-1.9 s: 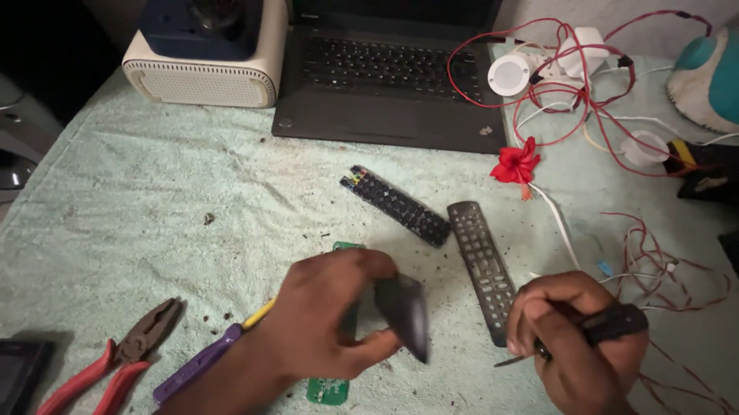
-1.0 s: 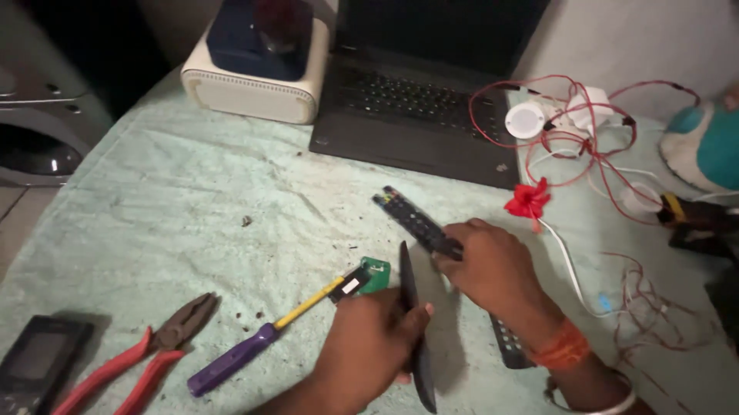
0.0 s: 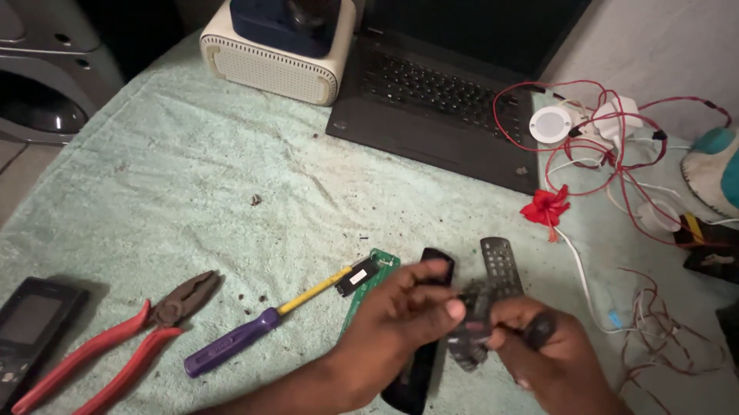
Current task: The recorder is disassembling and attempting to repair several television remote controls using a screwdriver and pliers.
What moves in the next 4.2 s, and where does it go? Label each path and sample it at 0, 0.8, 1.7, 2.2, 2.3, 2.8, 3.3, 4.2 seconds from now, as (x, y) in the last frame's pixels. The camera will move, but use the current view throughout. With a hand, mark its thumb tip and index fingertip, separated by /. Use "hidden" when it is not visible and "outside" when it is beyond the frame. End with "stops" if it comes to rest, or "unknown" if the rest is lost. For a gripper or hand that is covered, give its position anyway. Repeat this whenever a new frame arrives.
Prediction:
rubber keypad with coloured buttons: (471, 325) (458, 302) (455, 313) (455, 329) (454, 327) (452, 344) (444, 344) (438, 284)
small black screwdriver: (536, 332) (490, 386) (525, 367) (520, 379) (521, 385) (515, 397) (495, 398) (487, 315)
left hand: (452, 305)/(446, 273) (470, 335)/(466, 326) (446, 314)/(456, 307) (441, 304)/(457, 312) (439, 303)/(457, 314) (436, 294)/(453, 328) (435, 297)/(433, 280) (407, 261)/(409, 229)
right hand: (496, 335)/(494, 322) (470, 339)/(479, 333) (469, 346)/(488, 327) (472, 346)/(488, 344) (470, 353)/(482, 351) (461, 363)/(485, 368) (453, 373)/(477, 335) (477, 340)/(482, 287)

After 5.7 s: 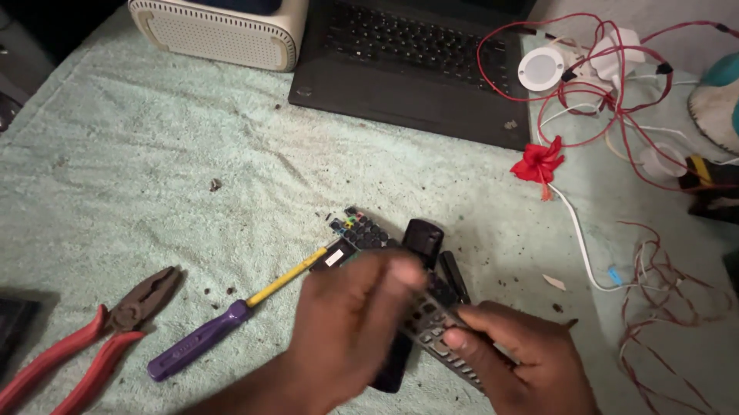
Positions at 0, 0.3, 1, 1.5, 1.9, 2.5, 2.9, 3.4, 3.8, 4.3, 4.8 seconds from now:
grey remote faceplate with button holes: (439, 332) (436, 330) (447, 290) (435, 271) (434, 256) (425, 252) (399, 259) (410, 280) (416, 293) (406, 274) (428, 273)
left hand: (412, 274)/(412, 276) (399, 260)/(407, 272) (434, 302)/(431, 245) (392, 255)/(406, 241) (379, 243)/(394, 237) (389, 251)/(390, 201) (400, 271)/(398, 210) (414, 293)/(421, 247) (427, 308)/(433, 267) (395, 255)/(385, 239) (347, 212)/(387, 253)
right hand: (453, 339)/(450, 317) (459, 346)/(458, 327) (458, 309)/(457, 290) (483, 299)/(500, 267) (534, 290)/(545, 265) (532, 304)/(566, 268) (467, 322)/(494, 313) (519, 287)/(497, 271) (461, 307)/(488, 278) (461, 304)/(459, 293) (497, 283)/(482, 287)

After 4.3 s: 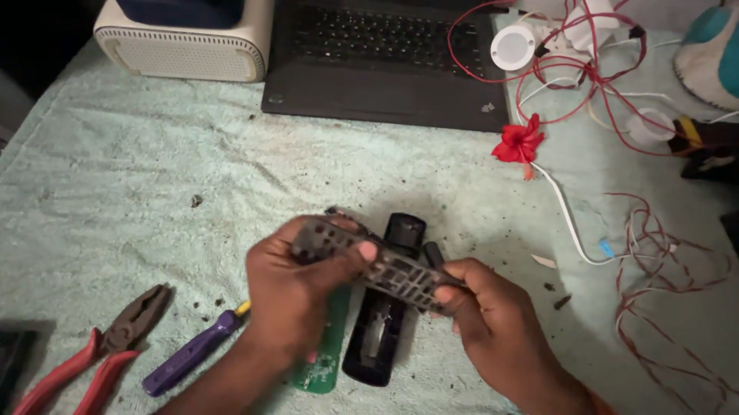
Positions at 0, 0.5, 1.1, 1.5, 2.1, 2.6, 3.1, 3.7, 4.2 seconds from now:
grey remote faceplate with button holes: (381, 269) (401, 265) (406, 242) (432, 252) (433, 253) (491, 238) (494, 248) (387, 223) (403, 237)
left hand: (366, 251)/(357, 236) (308, 214)/(357, 249) (299, 208)/(324, 215) (331, 224)/(343, 222) (331, 223)/(343, 219) (319, 253)/(326, 239) (175, 258)/(375, 203) (342, 239)/(352, 233) (354, 249)/(367, 242)
right hand: (444, 292)/(442, 282) (476, 268)/(464, 274) (488, 272)/(482, 243) (487, 266)/(495, 241) (513, 247)/(504, 247) (572, 205)/(561, 217) (602, 216)/(585, 221) (512, 344)/(499, 245) (615, 213)/(588, 173)

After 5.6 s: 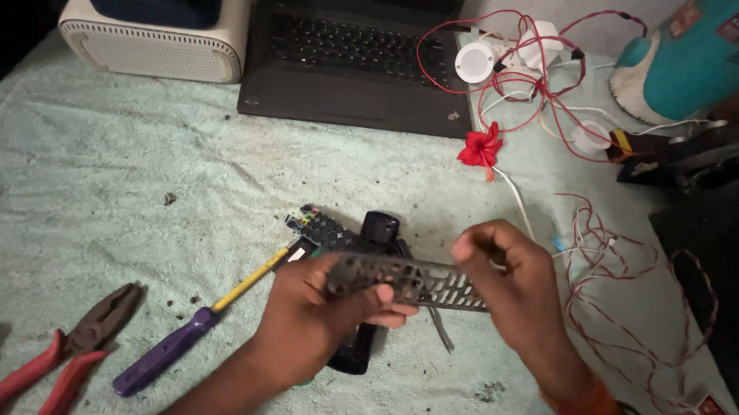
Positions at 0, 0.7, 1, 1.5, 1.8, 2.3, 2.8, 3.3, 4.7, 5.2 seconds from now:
grey remote faceplate with button holes: (410, 282) (373, 224) (372, 222) (387, 247) (397, 246) (454, 195) (459, 202) (454, 200) (453, 265) (449, 256)
purple and yellow screwdriver: (210, 314) (210, 314) (210, 314) (210, 314) (210, 314) (210, 314) (210, 314) (210, 314) (202, 301) (194, 319)
black battery cover with white label: (297, 254) (297, 254) (297, 254) (297, 254) (297, 254) (297, 254) (297, 254) (297, 254) (267, 270) (266, 264)
left hand: (386, 287)/(397, 277) (331, 230)/(342, 225) (334, 231)/(341, 227) (363, 262)/(356, 248) (330, 247)/(334, 216) (215, 197)/(208, 194) outside/(258, 357) outside (241, 247)/(242, 234) (303, 251)/(300, 243)
right hand: (463, 249)/(469, 255) (481, 320)/(498, 243) (520, 241)/(536, 198) (427, 287)/(438, 233) (443, 278)/(444, 235) (472, 244)/(504, 206) (472, 252)/(506, 212) (473, 250)/(505, 212) (471, 302)/(517, 292) (403, 274)/(405, 256)

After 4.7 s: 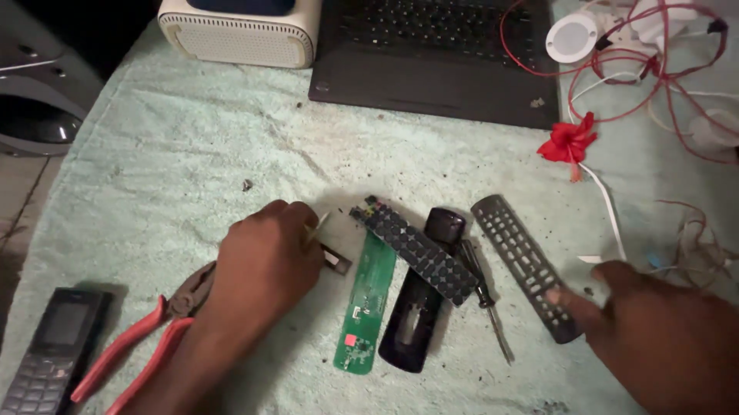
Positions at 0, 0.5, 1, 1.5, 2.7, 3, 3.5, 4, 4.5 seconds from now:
black remote back shell: (423, 290) (423, 290) (437, 273) (409, 254) (421, 281) (384, 244) (355, 217) (384, 229) (389, 236)
rubber keypad with coloured buttons: (416, 250) (419, 233) (541, 254) (554, 282) (408, 245) (502, 279) (421, 365) stops
green circuit board: (368, 297) (368, 297) (368, 297) (368, 297) (368, 297) (368, 297) (368, 297) (363, 351) (392, 321)
purple and yellow screwdriver: (271, 282) (266, 298) stops
black battery cover with white label: (331, 259) (329, 252) (326, 245) stops
left hand: (309, 237)/(310, 223) (370, 250)/(368, 241) (453, 320)/(419, 254) (440, 302)/(433, 265) (409, 274)/(430, 269) (366, 238)/(390, 238) (295, 213)/(347, 233) (372, 274)/(339, 195) (373, 271)/(347, 223)
right hand: (548, 316)/(606, 311) (474, 280)/(477, 260) (603, 240)/(607, 226) (621, 242)/(627, 232) (424, 334)/(442, 322) (575, 299)/(555, 295) (434, 303)/(454, 287) (350, 343)/(373, 264) (373, 338)/(404, 265)

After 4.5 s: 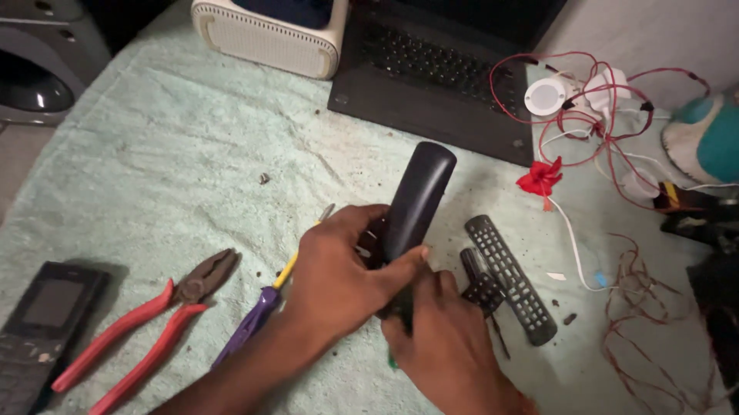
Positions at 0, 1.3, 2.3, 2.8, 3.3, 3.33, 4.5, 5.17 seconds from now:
black remote back shell: (412, 231) (413, 253) (417, 264) (421, 266) (430, 264) (430, 265) (420, 260) (420, 260)
green circuit board: (400, 311) (486, 237) (433, 244) (433, 258) (430, 259) stops
left hand: (419, 251)/(387, 213) (398, 229)/(430, 246) (423, 271)/(433, 257) (420, 269)/(441, 261) (424, 276)/(442, 267) (425, 276)/(443, 266) (424, 272)/(437, 254) (412, 262)/(427, 257)
right hand: (390, 322)/(419, 259) (505, 253)/(502, 232) (432, 281)/(440, 258) (443, 292)/(445, 276) (450, 289)/(449, 280) (449, 290)/(447, 279) (443, 296)/(438, 261) (445, 298)/(430, 264)

